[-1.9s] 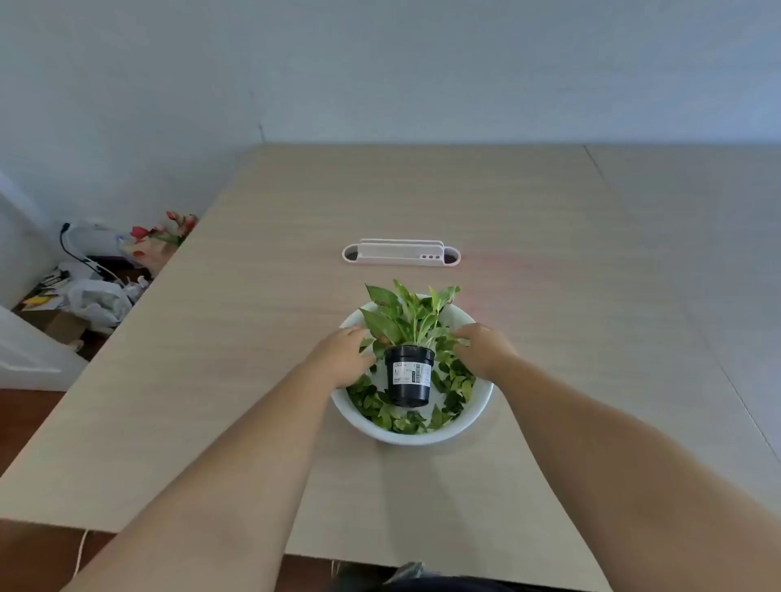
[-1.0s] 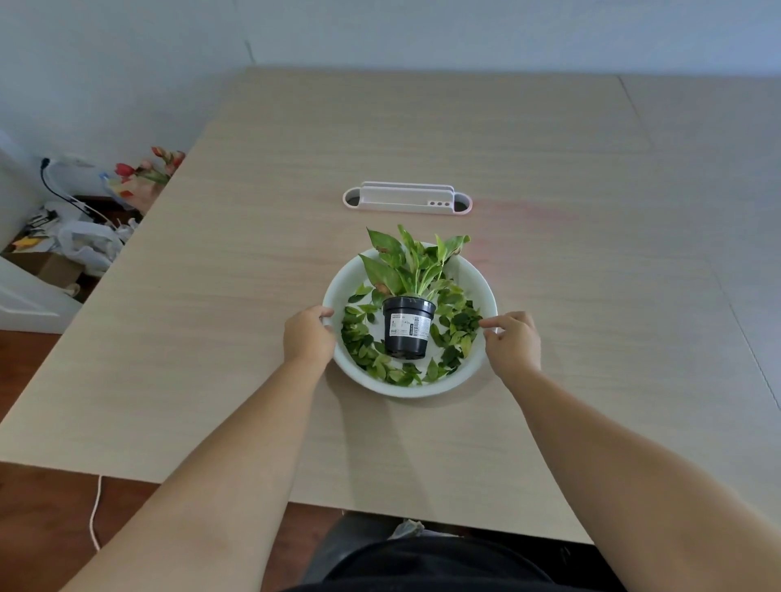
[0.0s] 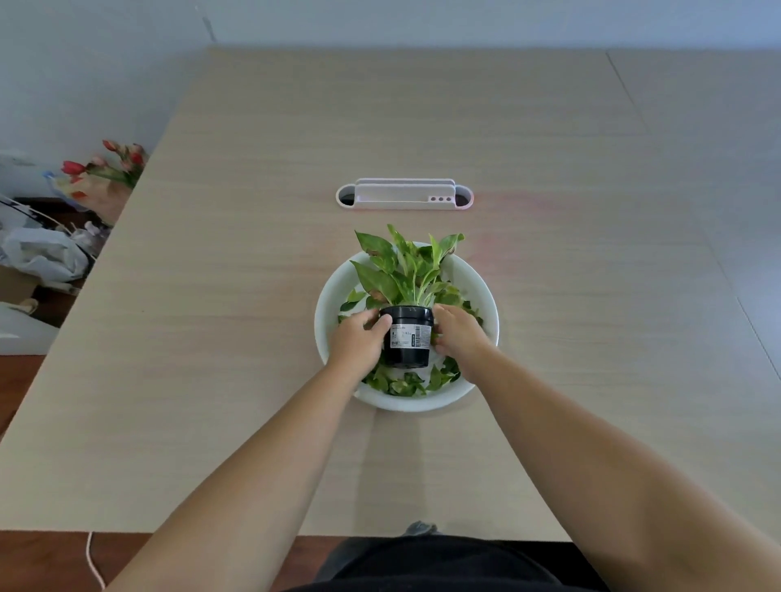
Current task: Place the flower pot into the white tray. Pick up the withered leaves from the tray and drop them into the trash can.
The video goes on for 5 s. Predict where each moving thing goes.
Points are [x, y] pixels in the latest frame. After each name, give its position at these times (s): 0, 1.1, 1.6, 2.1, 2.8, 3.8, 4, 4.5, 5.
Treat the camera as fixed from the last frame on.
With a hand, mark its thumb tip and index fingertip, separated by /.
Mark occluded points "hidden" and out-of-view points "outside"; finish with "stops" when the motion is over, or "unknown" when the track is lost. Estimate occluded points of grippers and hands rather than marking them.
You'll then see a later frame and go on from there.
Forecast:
green plant in black pot: [408, 310] [401, 281] [404, 285] stops
bunch of withered leaves: hidden hidden hidden hidden [378, 372] [395, 362] [418, 364] [555, 443] outside
bunch of withered leaves: hidden hidden hidden hidden [404, 383] [437, 361] [455, 361] [580, 451] outside
left hand: [391, 316]/[386, 311] [368, 304]/[368, 301] [380, 321]/[375, 305] [355, 321]/[359, 297] [384, 386]/[385, 352] [399, 358]/[397, 353] [418, 363]/[415, 355] [554, 445]/[551, 436] outside
right hand: [434, 309]/[420, 313] [420, 306]/[424, 296] [438, 321]/[428, 305] [447, 318]/[434, 311] [391, 381]/[406, 361] [436, 356]/[441, 352] [452, 356]/[458, 352] [585, 449]/[589, 444] outside

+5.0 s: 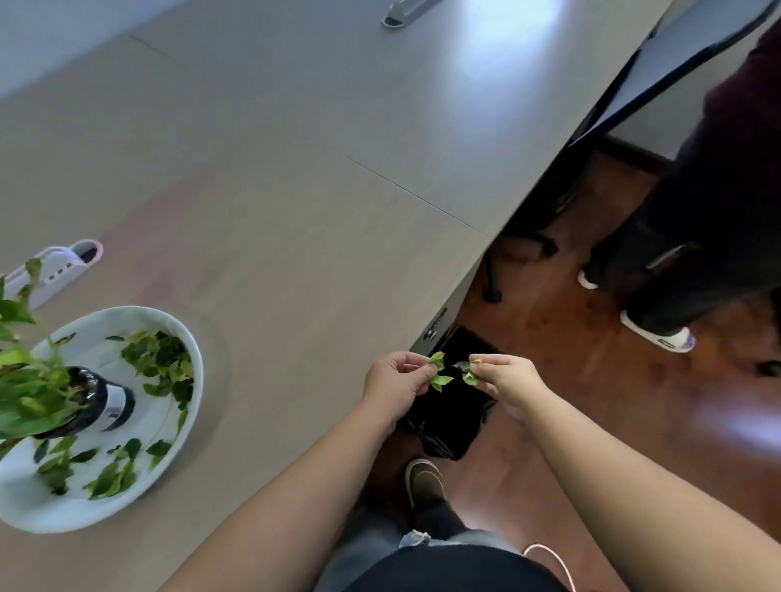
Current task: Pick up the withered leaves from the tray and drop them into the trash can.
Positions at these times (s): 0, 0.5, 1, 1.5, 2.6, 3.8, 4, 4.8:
bunch of withered leaves: [438, 371] [468, 369] hidden hidden hidden hidden hidden hidden
bunch of withered leaves: hidden hidden hidden hidden hidden [177, 431] [178, 422] [183, 413]
left hand: [436, 370]/[434, 367] [461, 364]/[465, 362] [457, 359]/[462, 351] [268, 368]/[276, 358] [106, 461]/[105, 438] [153, 450]/[108, 456] [141, 458]/[111, 456] [133, 464]/[132, 456]
right hand: [471, 368]/[467, 361] [498, 359]/[494, 354] [506, 356]/[495, 347] [346, 325]/[324, 321] [159, 377]/[145, 389] [179, 410]/[171, 438] [176, 398]/[174, 419] [190, 402]/[186, 409]

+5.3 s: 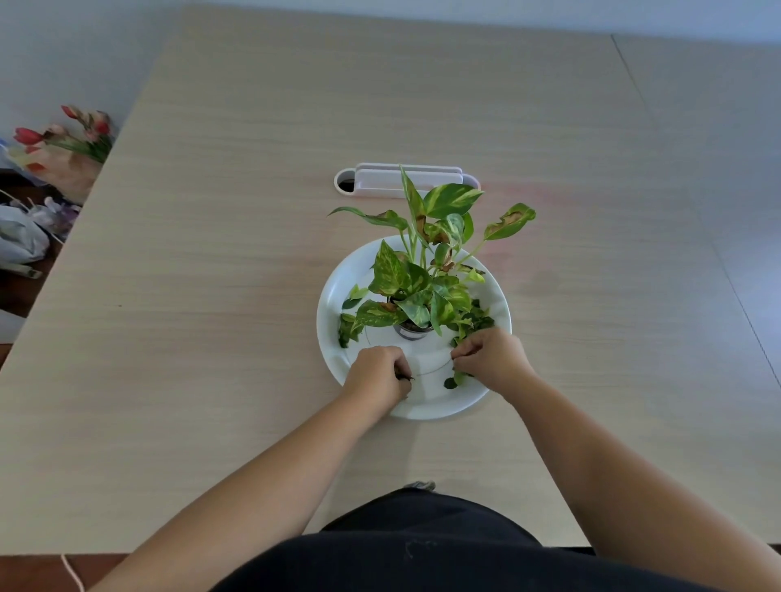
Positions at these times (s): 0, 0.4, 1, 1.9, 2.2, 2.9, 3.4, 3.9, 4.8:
bunch of withered leaves: [402, 372] [382, 363] [409, 382] [403, 378] [390, 369] [501, 413] outside outside hidden
bunch of withered leaves: [459, 370] [465, 366] [443, 381] [446, 381] [453, 371] [533, 402] outside outside hidden
left hand: [402, 383]/[408, 377] [389, 372]/[388, 365] [411, 390]/[414, 380] [397, 376]/[401, 370] [391, 378]/[395, 372] [509, 415]/[504, 405] outside/[716, 591] outside [713, 578]/[727, 589]
right hand: [460, 360]/[455, 357] [465, 363]/[462, 352] [452, 374]/[447, 379] [465, 382]/[449, 376] [461, 375]/[448, 375] [528, 400]/[536, 394] outside outside outside/[760, 583]

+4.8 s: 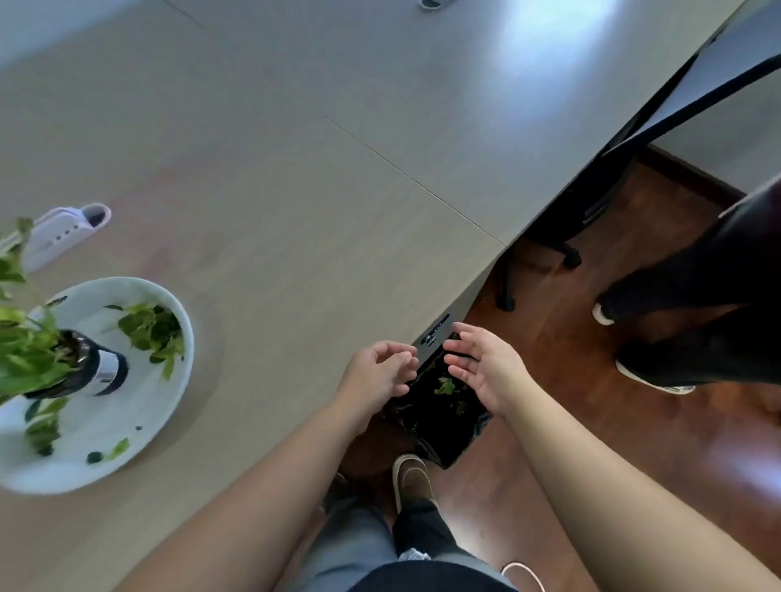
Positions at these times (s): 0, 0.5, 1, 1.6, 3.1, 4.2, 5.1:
bunch of withered leaves: hidden hidden hidden hidden [113, 445] hidden [59, 453]
bunch of withered leaves: hidden hidden hidden [163, 402] [148, 430] hidden [137, 377]
left hand: [407, 355]/[417, 354] [190, 389]/[196, 382] [46, 466]/[31, 438] [75, 448]/[61, 432] [109, 445]/[100, 441] [65, 472]/[74, 457] [58, 461]/[52, 454]
right hand: [463, 336]/[450, 327] [267, 346]/[251, 349] [162, 374]/[154, 371] [166, 363]/[160, 361] [147, 417]/[136, 442] [164, 405]/[159, 405] [131, 383]/[129, 369]

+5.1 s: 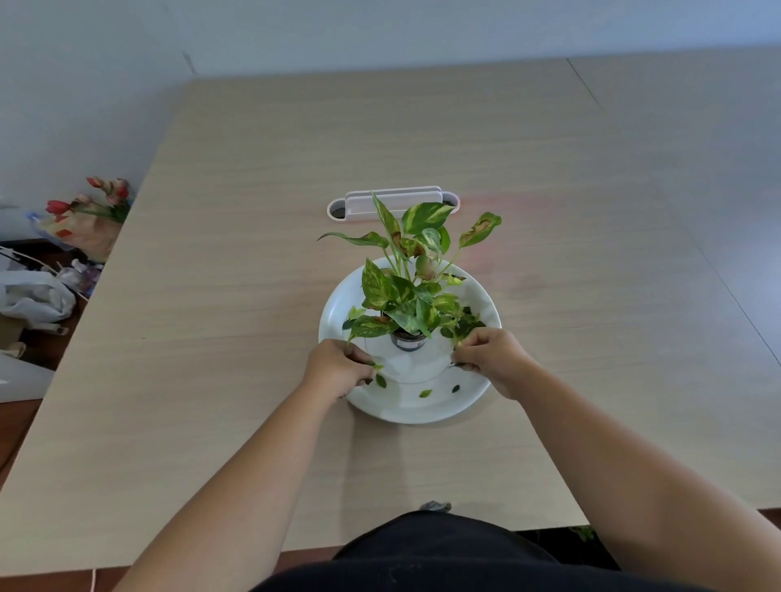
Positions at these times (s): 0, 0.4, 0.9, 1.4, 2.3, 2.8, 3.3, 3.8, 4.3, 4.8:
bunch of withered leaves: [375, 371] [489, 392] [720, 540] outside hidden hidden hidden hidden hidden hidden
bunch of withered leaves: [458, 359] [538, 390] [743, 555] outside hidden hidden hidden hidden hidden hidden
left hand: [371, 376]/[370, 368] [492, 403]/[488, 390] [705, 546]/[713, 537] outside [721, 510]/[727, 506] [497, 396]/[495, 389] [378, 396]/[377, 382] [435, 392]/[395, 382] [384, 382]/[393, 380] [371, 352]/[370, 335]
right hand: [451, 360]/[466, 353] [530, 391]/[555, 390] [726, 553]/[752, 564] outside [770, 526]/[753, 499] [572, 399]/[551, 389] [464, 363]/[440, 343] [463, 375]/[439, 366] [461, 367]/[439, 336] [462, 369]/[437, 351]

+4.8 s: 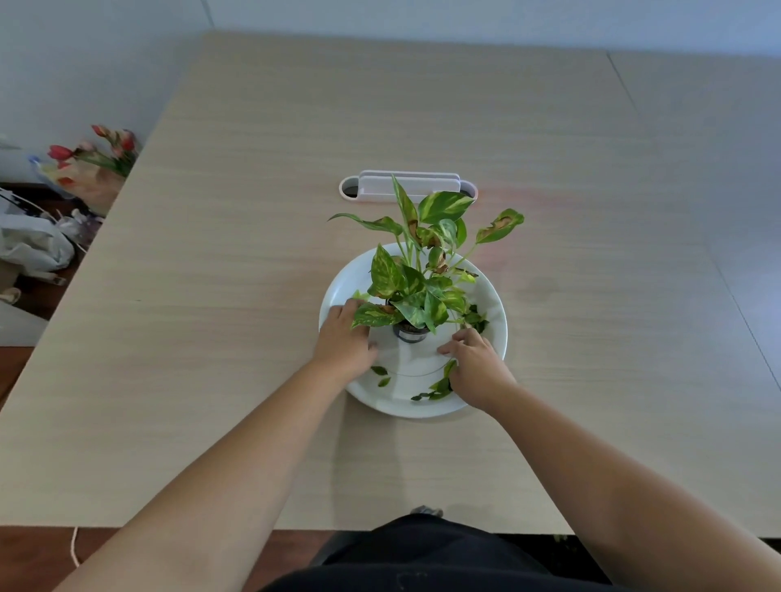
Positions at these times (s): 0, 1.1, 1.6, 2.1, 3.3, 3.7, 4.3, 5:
bunch of withered leaves: [381, 375] [381, 386] [388, 385] hidden [363, 350] [413, 380] [679, 523] outside
bunch of withered leaves: [439, 386] [439, 386] [425, 398] [426, 395] [472, 367] [525, 392] outside outside
left hand: [371, 340]/[371, 322] [397, 375]/[375, 348] [390, 385]/[380, 365] [357, 375]/[365, 374] [358, 357]/[364, 349] [413, 390]/[412, 376] [683, 547]/[691, 529] outside
right hand: [462, 367]/[439, 346] [448, 376]/[439, 356] [421, 387]/[443, 370] [430, 392]/[436, 372] [457, 359]/[473, 350] [504, 373]/[526, 373] [705, 550]/[744, 564] outside

